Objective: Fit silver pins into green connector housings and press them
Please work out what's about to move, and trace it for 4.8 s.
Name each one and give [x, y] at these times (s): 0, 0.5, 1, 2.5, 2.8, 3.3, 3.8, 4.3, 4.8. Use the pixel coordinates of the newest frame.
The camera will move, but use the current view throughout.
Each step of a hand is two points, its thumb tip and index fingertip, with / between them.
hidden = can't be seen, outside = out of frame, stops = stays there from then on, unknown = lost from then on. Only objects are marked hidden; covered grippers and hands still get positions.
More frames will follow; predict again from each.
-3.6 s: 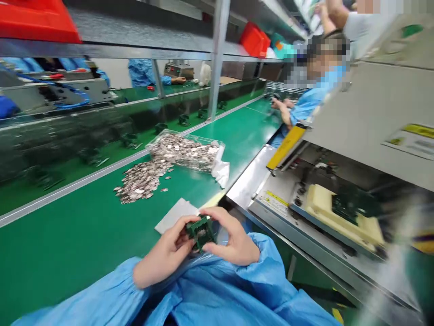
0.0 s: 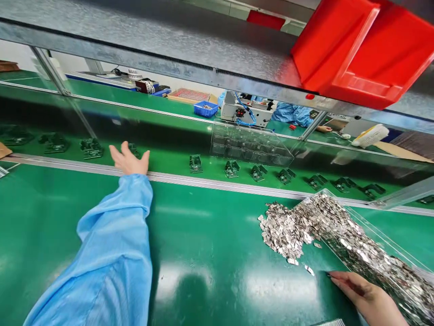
green connector housing: [133, 151] [174, 179] [229, 261] outside outside outside outside outside outside
sheet of silver pins: [332, 323] [332, 323] [332, 323] [332, 323] [332, 323] [332, 323] [332, 323] [332, 323] outside
left hand: [151, 153]/[129, 146] [173, 183]/[166, 171] [230, 283]/[228, 229] outside outside outside outside outside outside

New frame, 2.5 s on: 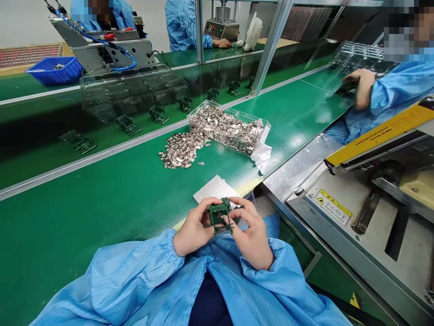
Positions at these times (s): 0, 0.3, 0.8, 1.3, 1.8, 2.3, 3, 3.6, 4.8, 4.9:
green connector housing: [220, 216] [221, 216] [222, 217] [221, 218] [221, 220] [228, 188] [235, 190] [234, 191] stops
sheet of silver pins: [214, 194] [214, 194] [214, 194] [214, 194] [214, 194] [225, 209] [221, 204] [222, 205] [212, 193] [212, 193]
left hand: [227, 228]/[222, 205] [226, 228]/[224, 206] [221, 221]/[223, 207] [219, 220]/[222, 208] [221, 221]/[224, 209] [234, 192]/[230, 180] [235, 193]/[235, 181] [235, 194]/[235, 181] [232, 196]/[233, 184] [232, 197]/[233, 185]
right hand: [227, 216]/[226, 221] [228, 218]/[228, 223] [228, 217]/[229, 224] [224, 219]/[229, 223] [236, 220]/[237, 222] [236, 203]/[231, 214] [239, 206]/[233, 216] [240, 207]/[234, 218] [245, 198]/[242, 199] [241, 198]/[239, 199]

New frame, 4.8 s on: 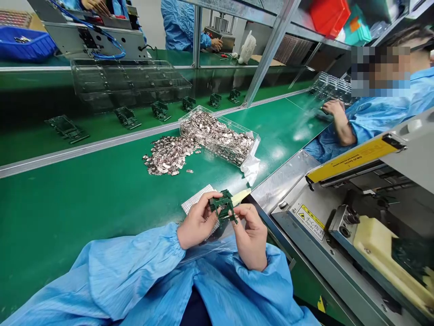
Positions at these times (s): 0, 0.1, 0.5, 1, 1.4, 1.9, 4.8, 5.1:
green connector housing: [414, 260] [414, 260] [414, 260] [414, 260] [414, 260] outside hidden hidden
green connector housing: [222, 206] [223, 206] [227, 212] [229, 217] [245, 235] outside hidden hidden
sheet of silver pins: [199, 204] [199, 204] [199, 204] [199, 204] [199, 204] hidden [207, 211] [207, 211]
left hand: [221, 210]/[222, 197] [221, 211]/[222, 198] [220, 215]/[225, 202] [224, 221]/[226, 206] [240, 235]/[245, 219] [417, 284]/[421, 242] unknown
right hand: [234, 213]/[231, 214] [230, 213]/[228, 213] [228, 212]/[228, 217] [233, 218]/[239, 208] [248, 247]/[257, 216] outside [232, 210]/[221, 221] [234, 210]/[224, 223]

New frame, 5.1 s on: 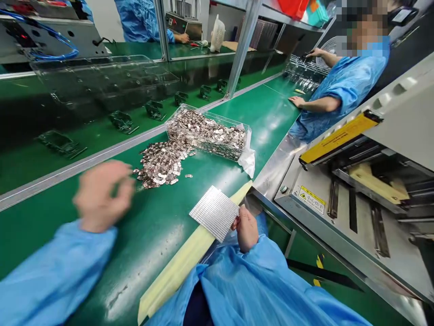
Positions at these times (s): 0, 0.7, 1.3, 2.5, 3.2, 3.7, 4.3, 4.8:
sheet of silver pins: [215, 213] [209, 206] [208, 207] [211, 211] [222, 207] [214, 202] stops
left hand: [146, 184]/[148, 173] [233, 222]/[240, 208] [236, 223]/[238, 207] [229, 219]/[234, 206] [223, 206]/[230, 194] [0, 221]/outside outside outside
right hand: [241, 205]/[234, 220] [243, 205]/[232, 216] [242, 206]/[230, 213] [237, 217]/[229, 233] [241, 212]/[227, 224] [217, 186]/[213, 188] [193, 175]/[197, 176] [197, 202]/[202, 195]

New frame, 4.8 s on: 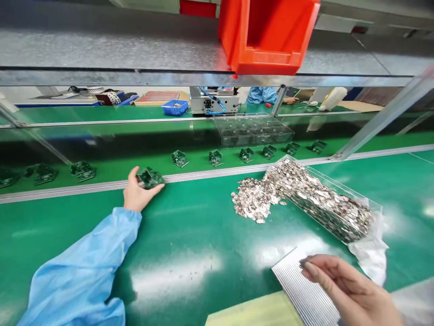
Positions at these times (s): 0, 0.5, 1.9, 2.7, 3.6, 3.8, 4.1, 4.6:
green connector housing: [150, 178] [293, 293] [312, 323] outside [327, 278] [326, 277] [329, 277] [343, 300]
sheet of silver pins: [309, 288] [309, 288] [309, 288] [309, 288] [308, 307] [308, 306] [317, 311] [306, 292]
left hand: [162, 185]/[137, 168] outside/[286, 275] outside/[303, 300] outside/[312, 310] [329, 288]/[323, 262] [330, 288]/[321, 262] [337, 288]/[322, 262] [344, 308]/[331, 278]
right hand: [307, 272]/[307, 266] outside outside outside outside outside outside outside

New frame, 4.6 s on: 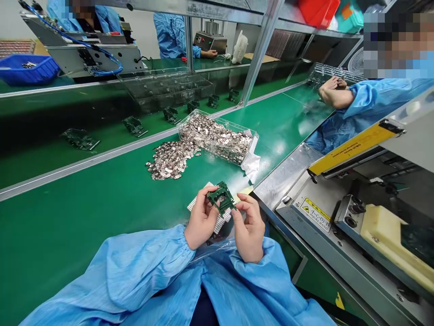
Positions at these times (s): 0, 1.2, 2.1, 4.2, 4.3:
green connector housing: [419, 246] [419, 246] outside [232, 194] [164, 174]
green connector housing: [221, 198] [226, 207] outside hidden hidden
left hand: [221, 203]/[217, 189] [225, 211]/[222, 196] outside [228, 211]/[230, 181] [165, 184]/[154, 164]
right hand: [235, 209]/[233, 208] [231, 214]/[240, 191] outside unknown

